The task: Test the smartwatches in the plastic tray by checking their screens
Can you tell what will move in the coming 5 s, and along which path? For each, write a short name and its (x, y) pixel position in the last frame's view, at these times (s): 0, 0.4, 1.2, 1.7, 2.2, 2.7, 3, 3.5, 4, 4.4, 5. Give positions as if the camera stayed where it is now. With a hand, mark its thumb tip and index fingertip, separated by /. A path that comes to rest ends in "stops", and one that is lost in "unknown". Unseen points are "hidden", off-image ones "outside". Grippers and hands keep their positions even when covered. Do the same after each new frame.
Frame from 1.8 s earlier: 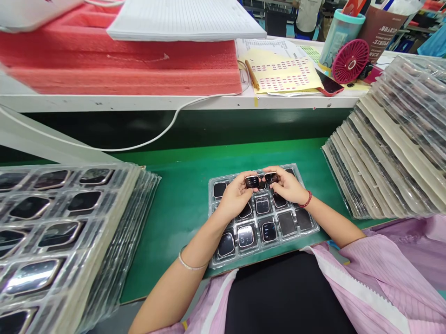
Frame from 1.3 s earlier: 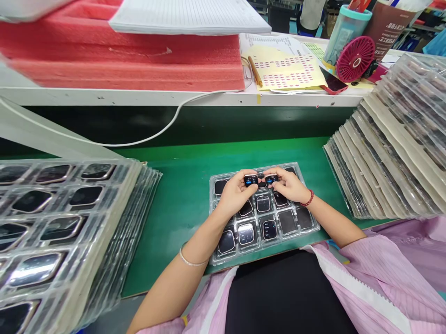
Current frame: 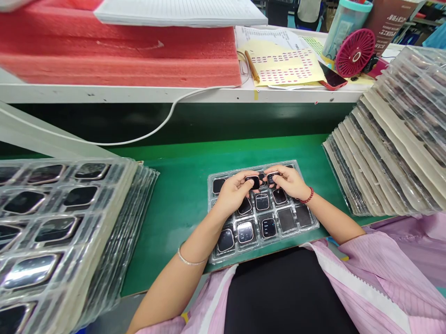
left hand: (257, 181)/(259, 175) (257, 182)/(260, 176) (258, 183)/(260, 175) (257, 185)/(256, 174) (257, 185)/(256, 168) (255, 186)/(255, 173) (251, 190)/(255, 168) (257, 185)/(255, 165) (257, 184)/(255, 166) (259, 182)/(256, 176) (253, 175)/(257, 170)

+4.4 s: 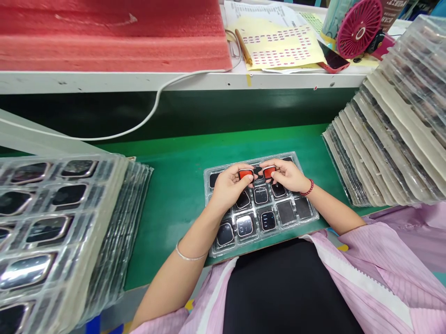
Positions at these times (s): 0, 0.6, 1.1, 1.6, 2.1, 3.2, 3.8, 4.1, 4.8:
pink-cased square smartwatch: (246, 174) (249, 174) (247, 172) (246, 174) (245, 174) (247, 172) (246, 174) (248, 173) (234, 159)
pink-cased square smartwatch: (269, 173) (275, 169) (272, 167) (274, 171) (272, 170) (270, 170) (269, 172) (268, 171) (282, 152)
left hand: (257, 175)/(253, 169) (250, 168)/(254, 163) (254, 177)/(253, 160) (257, 179)/(254, 169) (256, 179)/(253, 167) (251, 183)/(253, 164) (255, 179)/(253, 167) (255, 181)/(253, 164) (226, 154)/(249, 160)
right hand: (269, 175)/(259, 167) (268, 174)/(266, 171) (270, 175)/(263, 162) (269, 173)/(265, 171) (269, 177)/(263, 166) (272, 177)/(260, 168) (271, 176)/(259, 168) (270, 179)/(259, 168) (288, 143)/(270, 158)

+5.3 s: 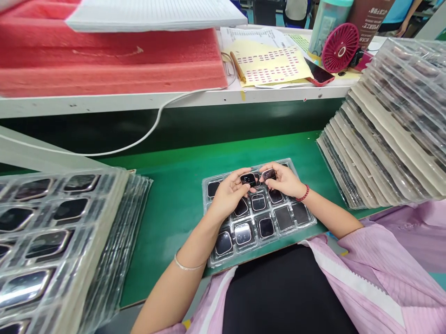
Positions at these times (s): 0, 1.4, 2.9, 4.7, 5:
pink-cased square smartwatch: (248, 179) (248, 181) (248, 180) (226, 177) (230, 181)
pink-cased square smartwatch: (269, 175) (268, 179) (270, 178) (259, 166) (260, 173)
left hand: (255, 185)/(251, 170) (252, 185)/(253, 174) (254, 189)/(251, 170) (237, 182)/(234, 168) (235, 179)/(238, 171)
right hand: (264, 185)/(260, 172) (265, 187)/(257, 176) (267, 188)/(260, 175) (257, 172)/(247, 155) (256, 172)/(246, 166)

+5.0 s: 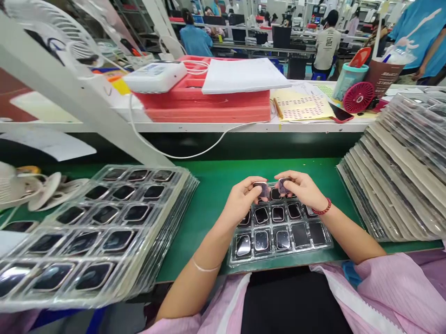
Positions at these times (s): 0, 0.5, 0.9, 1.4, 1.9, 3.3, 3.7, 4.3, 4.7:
pink-cased square smartwatch: (284, 186) (284, 184) (283, 182) (283, 180) (280, 185) (276, 191) (276, 187) (278, 184) (280, 183)

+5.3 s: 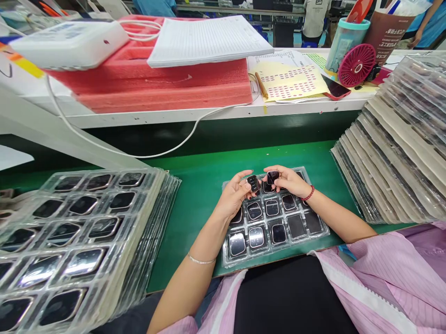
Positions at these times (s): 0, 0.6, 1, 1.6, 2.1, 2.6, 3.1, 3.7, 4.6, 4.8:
pink-cased square smartwatch: (253, 183) (254, 184) (254, 183) (250, 185) (274, 203) (299, 221) (250, 220) (119, 203) (112, 200) (112, 200)
pink-cased square smartwatch: (272, 177) (271, 179) (271, 179) (270, 182) (315, 220) (315, 215) (267, 196) (131, 179) (125, 177) (125, 177)
clear plastic tray of smartwatches: (272, 209) (272, 209) (272, 209) (272, 209) (272, 209) (271, 208) (194, 234) (49, 239) (54, 233) (54, 233)
left hand: (252, 183)/(252, 172) (253, 185)/(252, 176) (253, 184)/(253, 174) (254, 187)/(253, 176) (299, 227)/(300, 217) (227, 230)/(231, 215) outside/(135, 289) outside outside (220, 211)/(232, 203)
right hand: (273, 184)/(263, 171) (273, 186)/(263, 174) (273, 187)/(263, 173) (270, 186)/(263, 176) (314, 221)/(311, 206) unknown

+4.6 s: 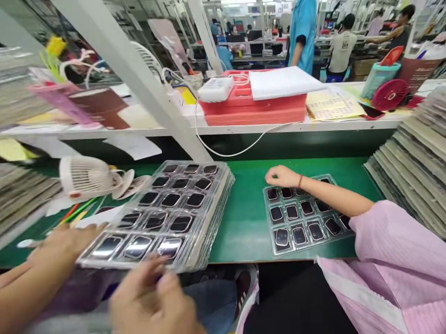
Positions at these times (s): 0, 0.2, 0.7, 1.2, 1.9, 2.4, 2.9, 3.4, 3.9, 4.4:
black-screened square smartwatch: (272, 194) (273, 193) (270, 193) (287, 184) (286, 183) (287, 186) (286, 188) (286, 187) (287, 187) (285, 184)
black-screened square smartwatch: (286, 192) (288, 191) (291, 188) (301, 176) (300, 178) (303, 180) (303, 183) (303, 181) stops
left hand: (169, 271)/(141, 255) (269, 202)/(277, 197) (273, 196)/(273, 192) (294, 181)/(293, 173) (292, 186)/(291, 175) (293, 183)/(294, 181) (295, 184)/(294, 181) (295, 185)/(293, 181) (294, 185)/(294, 182) (293, 190)/(292, 177)
right hand: (266, 182)/(269, 185) (288, 191)/(289, 190) (288, 192)/(290, 188) (302, 174)/(296, 168) (300, 180)/(294, 173) (301, 181)/(295, 177) (299, 183)/(295, 179) (298, 182)/(295, 180) (299, 183)/(295, 180) (302, 186)/(295, 176)

